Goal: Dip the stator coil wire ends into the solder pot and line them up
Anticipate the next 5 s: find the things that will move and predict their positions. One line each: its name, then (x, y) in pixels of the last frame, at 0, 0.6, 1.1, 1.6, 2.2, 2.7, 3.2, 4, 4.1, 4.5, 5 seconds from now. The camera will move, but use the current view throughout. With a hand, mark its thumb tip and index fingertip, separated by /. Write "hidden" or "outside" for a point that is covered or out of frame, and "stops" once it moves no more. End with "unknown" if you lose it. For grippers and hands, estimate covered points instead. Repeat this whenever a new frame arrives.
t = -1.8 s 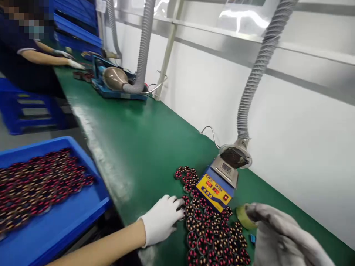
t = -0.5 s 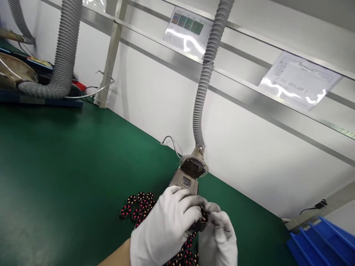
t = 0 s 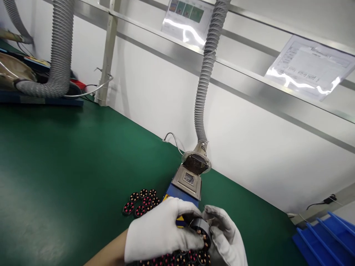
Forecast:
stator coil with copper-coloured windings: (200, 231) (199, 218) (195, 210) (196, 203) (196, 211) (195, 206) (200, 210) (195, 209) (195, 209) (194, 211) (190, 210)
left hand: (202, 245)/(205, 232) (192, 219)/(193, 226) (187, 215)/(190, 213) (194, 208)/(203, 206) (204, 223)/(207, 208) (200, 209)/(197, 206) (203, 224)/(207, 207) (192, 196)/(195, 182) (196, 196)/(199, 192) (196, 199)/(193, 190) (198, 198)/(196, 189)
right hand: (214, 224)/(209, 209) (214, 217)/(214, 219) (205, 216)/(204, 196) (202, 208)/(198, 193) (205, 206)/(196, 198) (200, 208)/(196, 194) (209, 206)/(199, 200) (186, 210)/(201, 211) (181, 211)/(188, 213) (191, 215)/(201, 216) (184, 214)/(195, 216)

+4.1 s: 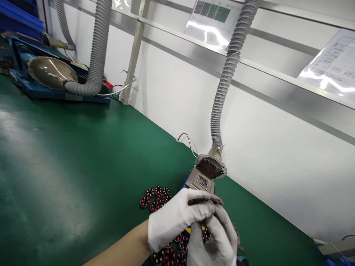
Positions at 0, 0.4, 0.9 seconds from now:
left hand: (218, 202)/(220, 199) (217, 205)/(213, 195) (220, 204)/(216, 194)
right hand: (198, 214)/(207, 218) (208, 220)/(220, 224) (200, 218)/(214, 223)

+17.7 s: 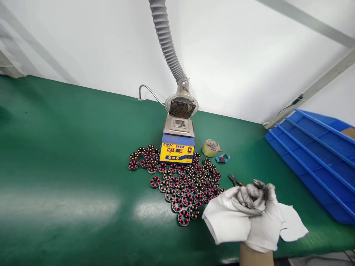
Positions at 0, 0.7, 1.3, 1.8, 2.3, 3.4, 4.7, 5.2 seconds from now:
stator coil with red windings: (133, 165) (133, 165) (133, 165) (132, 162) (143, 153) (186, 143) (186, 139) (178, 143)
right hand: (271, 183)/(257, 186) (203, 191)/(196, 183) unknown

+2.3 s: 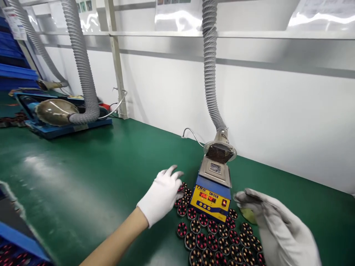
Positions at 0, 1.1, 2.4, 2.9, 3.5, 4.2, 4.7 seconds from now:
stator coil with red windings: (181, 189) (226, 196) (226, 191) (218, 194) (226, 193) (223, 197) (226, 198)
left hand: (180, 194)/(182, 191) (218, 195)/(229, 187) (216, 196)/(218, 177) (207, 177)/(207, 177) (222, 199)/(218, 175) (216, 190)/(217, 183) (215, 195)/(219, 187)
right hand: (256, 201)/(248, 191) (226, 200)/(230, 189) (236, 189)/(221, 182) (226, 193)/(218, 183) (236, 190)/(224, 183) (233, 191)/(218, 189) (234, 196)/(223, 188)

